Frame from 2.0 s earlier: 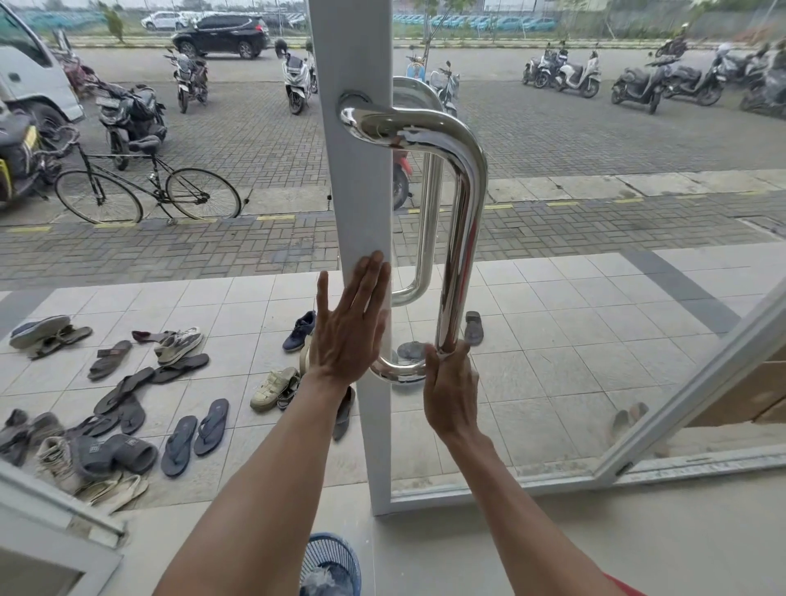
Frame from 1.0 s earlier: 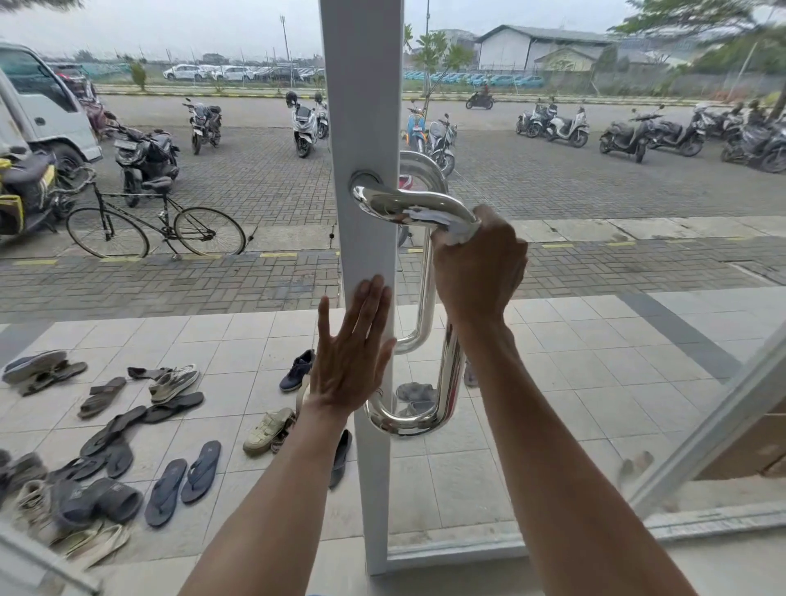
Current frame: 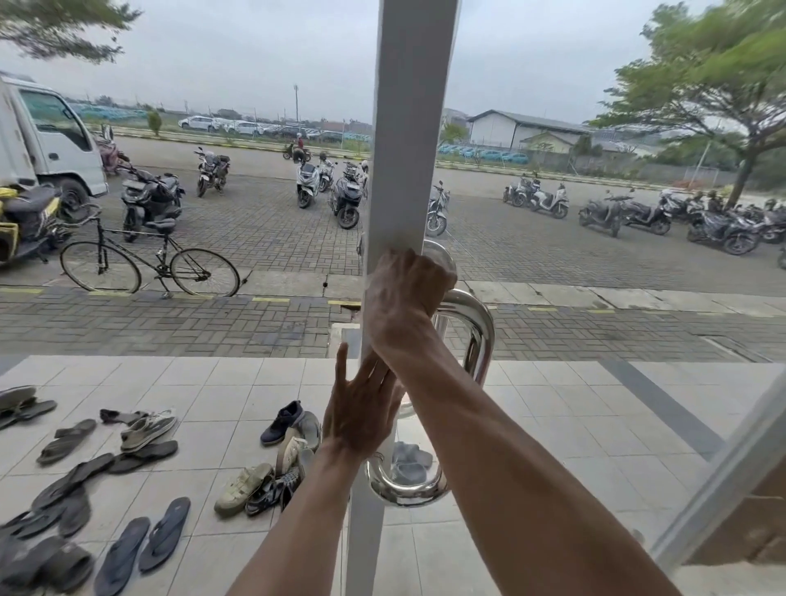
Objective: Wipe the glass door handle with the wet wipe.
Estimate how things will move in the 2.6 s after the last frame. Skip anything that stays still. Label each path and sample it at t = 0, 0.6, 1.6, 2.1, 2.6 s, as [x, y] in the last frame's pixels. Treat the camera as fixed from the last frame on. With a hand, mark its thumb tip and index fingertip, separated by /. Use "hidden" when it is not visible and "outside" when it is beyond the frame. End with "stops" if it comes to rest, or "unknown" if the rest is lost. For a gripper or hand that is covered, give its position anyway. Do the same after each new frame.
white wet wipe: [476, 276] [442, 261] hidden hidden hidden
left hand: [397, 390]/[396, 349] [404, 386]/[395, 342] [392, 380]/[389, 314] [395, 379]/[392, 313] [397, 387]/[395, 327]
right hand: [398, 275]/[396, 294] [388, 274]/[390, 295] [381, 272]/[384, 285] [379, 284]/[391, 286] [396, 295]/[407, 302]

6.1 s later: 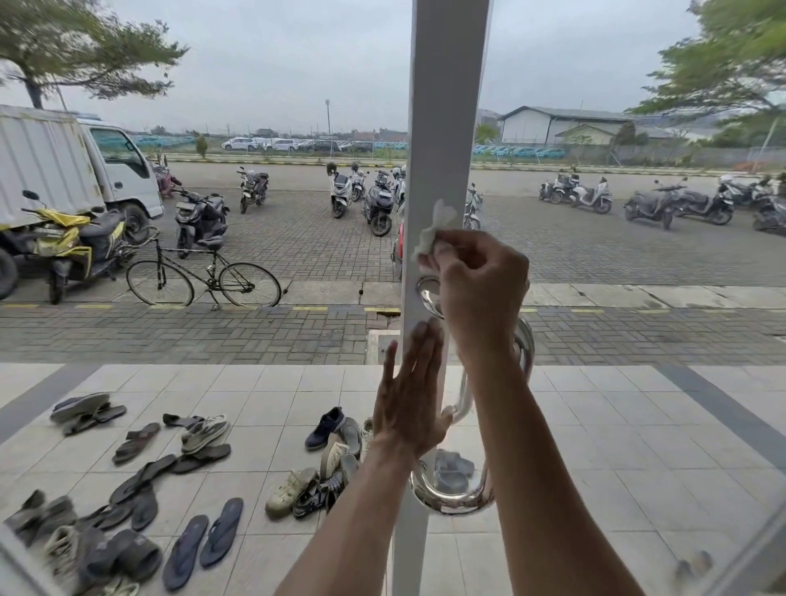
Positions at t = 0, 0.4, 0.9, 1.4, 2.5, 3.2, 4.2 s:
white wet wipe: [435, 230] [426, 256] [417, 283] [420, 296] [475, 313] hidden [495, 468]
left hand: [450, 398]/[433, 332] [452, 392]/[445, 355] [452, 411]/[430, 332] [460, 410]/[432, 334] [461, 413]/[431, 330] [462, 412]/[431, 330] [428, 388]/[433, 330]
right hand: [442, 249]/[431, 242] [404, 317]/[407, 316] [421, 270]/[437, 263] [418, 288]/[438, 285] [479, 321]/[481, 298] [486, 315]/[486, 299] [480, 454]/[482, 465]

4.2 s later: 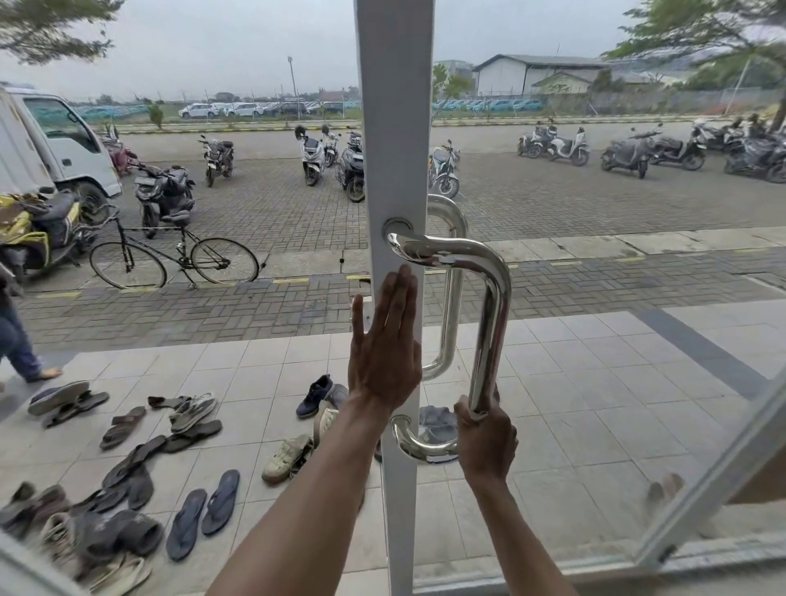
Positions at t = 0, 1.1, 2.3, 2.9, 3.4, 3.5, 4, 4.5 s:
white wet wipe: [476, 414] hidden [403, 429] [402, 431] [433, 430] [426, 430] [396, 433] [436, 415]
left hand: [404, 340]/[405, 278] [427, 325]/[407, 280] stops
right hand: [461, 403]/[463, 412] [407, 421]/[393, 441] [380, 447]/[394, 433] [405, 426]/[406, 435] [404, 447]/[402, 447] [410, 452]/[410, 454] [411, 455]/[418, 439] [470, 453]/[454, 420]

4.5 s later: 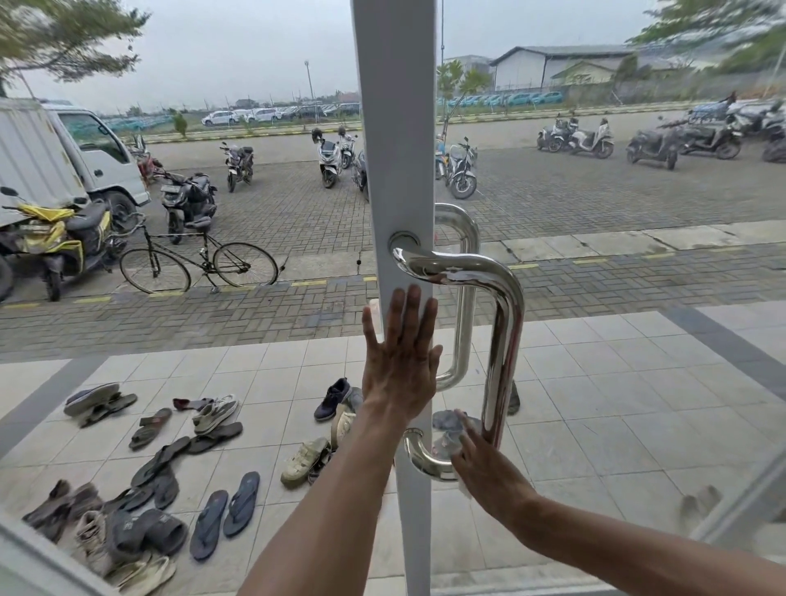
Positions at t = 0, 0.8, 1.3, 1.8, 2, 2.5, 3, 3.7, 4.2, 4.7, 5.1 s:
white wet wipe: [450, 430] [495, 465] [492, 446] [489, 426] [488, 417] hidden hidden [378, 266] hidden hidden hidden
left hand: [436, 344]/[419, 294] [435, 342]/[417, 295] [435, 344]/[417, 293] [435, 344]/[418, 294] [440, 352]/[422, 296] [447, 371]/[424, 298] [451, 371]/[422, 297] [450, 377]/[426, 301] [446, 379]/[431, 313] [445, 385]/[427, 313] [429, 389]/[415, 316]
right hand: [485, 470]/[469, 435] [475, 474]/[484, 456] [454, 439]/[461, 457] [454, 431]/[463, 454] [463, 409]/[472, 431] [477, 282]/[495, 236] [450, 274]/[455, 206] [365, 273]/[406, 191] [386, 253]/[402, 207] [363, 278]/[385, 228] [347, 251]/[403, 230]

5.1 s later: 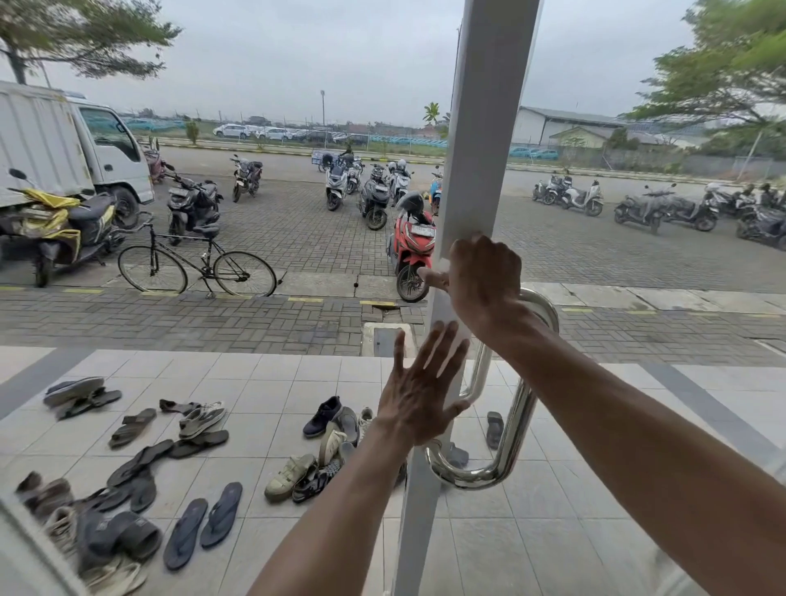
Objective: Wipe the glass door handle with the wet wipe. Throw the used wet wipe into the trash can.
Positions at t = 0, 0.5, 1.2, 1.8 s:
left hand: [468, 398]/[463, 335] [371, 424]/[363, 370] outside outside
right hand: [421, 273]/[466, 263] [353, 300]/[373, 296] outside outside

